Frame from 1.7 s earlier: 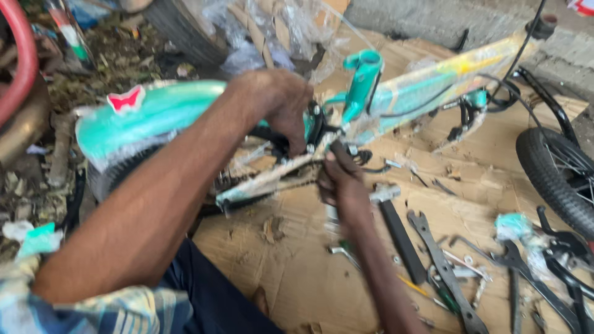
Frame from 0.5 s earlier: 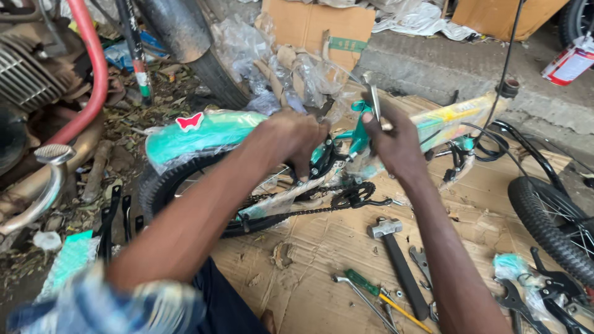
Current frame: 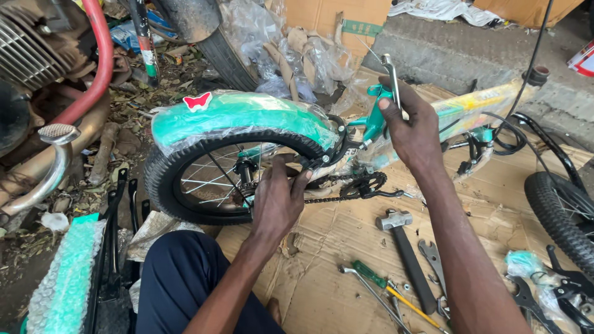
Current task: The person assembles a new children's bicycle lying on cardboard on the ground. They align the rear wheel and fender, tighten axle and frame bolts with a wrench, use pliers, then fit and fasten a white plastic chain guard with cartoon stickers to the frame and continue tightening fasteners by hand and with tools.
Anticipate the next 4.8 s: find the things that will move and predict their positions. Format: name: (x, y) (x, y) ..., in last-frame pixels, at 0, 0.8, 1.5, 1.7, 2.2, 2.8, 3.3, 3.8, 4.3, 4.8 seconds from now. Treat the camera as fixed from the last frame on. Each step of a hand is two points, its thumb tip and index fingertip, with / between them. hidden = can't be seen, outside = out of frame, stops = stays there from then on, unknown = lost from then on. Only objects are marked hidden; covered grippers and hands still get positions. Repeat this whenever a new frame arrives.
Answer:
teal children's bicycle frame with rear wheel: (353, 160) (355, 156) (357, 161) (357, 158) (362, 154) (354, 157) (357, 157) (348, 160) (343, 163) (331, 132)
silver ring wrench: (396, 91) (397, 88) (396, 119) (348, 218) (338, 278) stops
black-handled hammer: (407, 252) (407, 252) (407, 252) (407, 252) (407, 252) (406, 244) (403, 251) (359, 260) stops
left hand: (309, 172)/(290, 161) (306, 177)/(294, 158) (235, 171)/(199, 87) (235, 159)/(203, 100) (232, 153)/(201, 120) (225, 154)/(223, 134) (239, 152)/(218, 118) unknown
right hand: (380, 103)/(383, 79) (381, 101)/(386, 79) (385, 133)/(398, 109) (350, 222)/(355, 220) (353, 213)/(350, 212) (395, 225)/(395, 220) (394, 263)/(400, 255) (396, 242)/(403, 233) (453, 143)/(476, 146) (501, 149)/(537, 134)

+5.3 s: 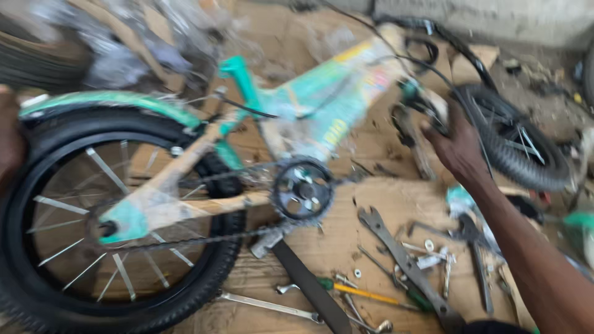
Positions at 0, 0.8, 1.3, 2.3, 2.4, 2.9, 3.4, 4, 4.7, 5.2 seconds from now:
teal children's bicycle frame with rear wheel: (255, 148) (239, 145) stops
black-handled hammer: (297, 274) (297, 274) (304, 272) (303, 273) (304, 273) (304, 274) (303, 275) (303, 274) (305, 280) (259, 244)
left hand: (82, 122)/(61, 127) (149, 160)/(147, 155) (277, 252)/(275, 245) (282, 246)/(278, 238) (281, 246)/(278, 238) (280, 248)/(279, 235) (281, 247)/(278, 237) (281, 247)/(278, 235) (280, 280)/(301, 261) (278, 262)/(279, 257)
right hand: (420, 125)/(444, 92) (366, 169)/(361, 165) (322, 181)/(322, 186) (317, 197)/(321, 194) (319, 193)/(325, 192) (317, 189)/(324, 190) (321, 187)/(323, 190) (316, 189)/(326, 188) (317, 185)/(320, 190) (318, 185)/(314, 192)

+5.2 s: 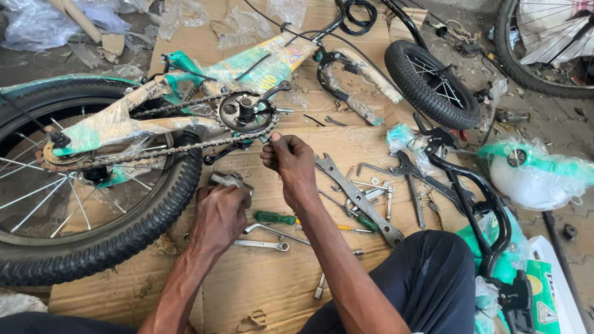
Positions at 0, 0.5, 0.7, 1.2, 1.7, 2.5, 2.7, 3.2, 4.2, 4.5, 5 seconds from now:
black-handled hammer: (223, 190) (227, 192) (227, 189) (227, 192) (205, 197) (199, 204) (214, 194) (215, 221) stops
red-handled pliers: (462, 136) (462, 136) (462, 136) (462, 136) (470, 134) (479, 130) (521, 129) (313, 201) (300, 179) (297, 178) (293, 179)
left hand: (243, 210)/(244, 205) (236, 207)/(241, 203) (235, 208)/(240, 204) (230, 210)/(237, 206) (211, 218)/(217, 214) (211, 225)/(214, 223) (228, 218)/(236, 199) (297, 189)/(317, 180) (296, 163)/(308, 173) (293, 159)/(302, 167) (288, 158)/(297, 163)
right hand: (274, 135)/(272, 143) (270, 146)/(271, 139) (266, 138)/(271, 141) (303, 187)/(302, 182) (460, 141)/(452, 136) (486, 120)/(503, 125) (545, 112)/(549, 125) (341, 204)/(340, 192) (322, 193)/(287, 180) (322, 185)/(289, 176) (307, 190)/(283, 183)

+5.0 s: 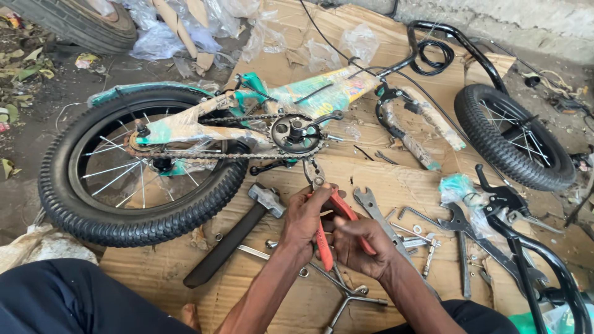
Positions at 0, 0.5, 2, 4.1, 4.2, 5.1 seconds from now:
red-handled pliers: (328, 206) (323, 204) (381, 194) stops
white chain guard with cartoon stickers: hidden hidden hidden hidden outside (237, 159)
left hand: (327, 185)/(336, 191) (321, 186)/(336, 188) (252, 193)/(254, 157) (250, 171)/(242, 145) (232, 165)/(226, 141) (114, 128)/(142, 116)
right hand: (339, 220)/(318, 208) (326, 235)/(316, 209) (316, 140)/(324, 162) unknown

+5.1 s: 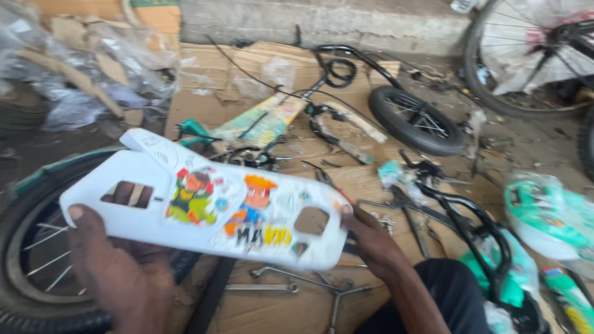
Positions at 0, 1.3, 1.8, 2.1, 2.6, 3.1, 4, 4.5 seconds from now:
white chain guard with cartoon stickers: (204, 204) (180, 189) (169, 197) (168, 189) (184, 181) (167, 193) (171, 199) (167, 200)
left hand: (71, 210)/(94, 190) (86, 222)/(75, 222) (62, 236)/(55, 228) (58, 219)/(64, 208) (197, 225)/(181, 202) (257, 200)/(251, 170) stops
right hand: (342, 216)/(336, 208) (286, 164)/(285, 155) (299, 187)/(297, 174) (344, 242)/(340, 232) (330, 248)/(329, 242) (301, 209)/(299, 207) (277, 192)/(277, 188) (274, 191)/(274, 187)

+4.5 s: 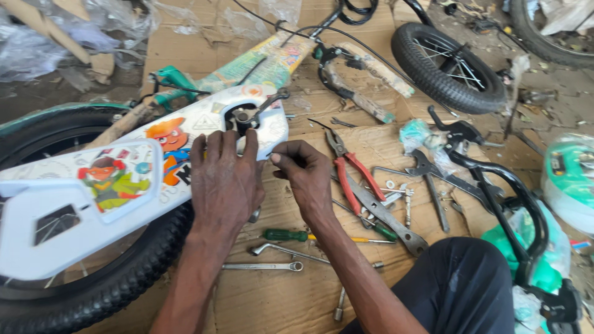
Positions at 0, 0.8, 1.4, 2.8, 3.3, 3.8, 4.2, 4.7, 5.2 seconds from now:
white chain guard with cartoon stickers: (144, 172) (172, 153) (149, 170) (152, 167) stops

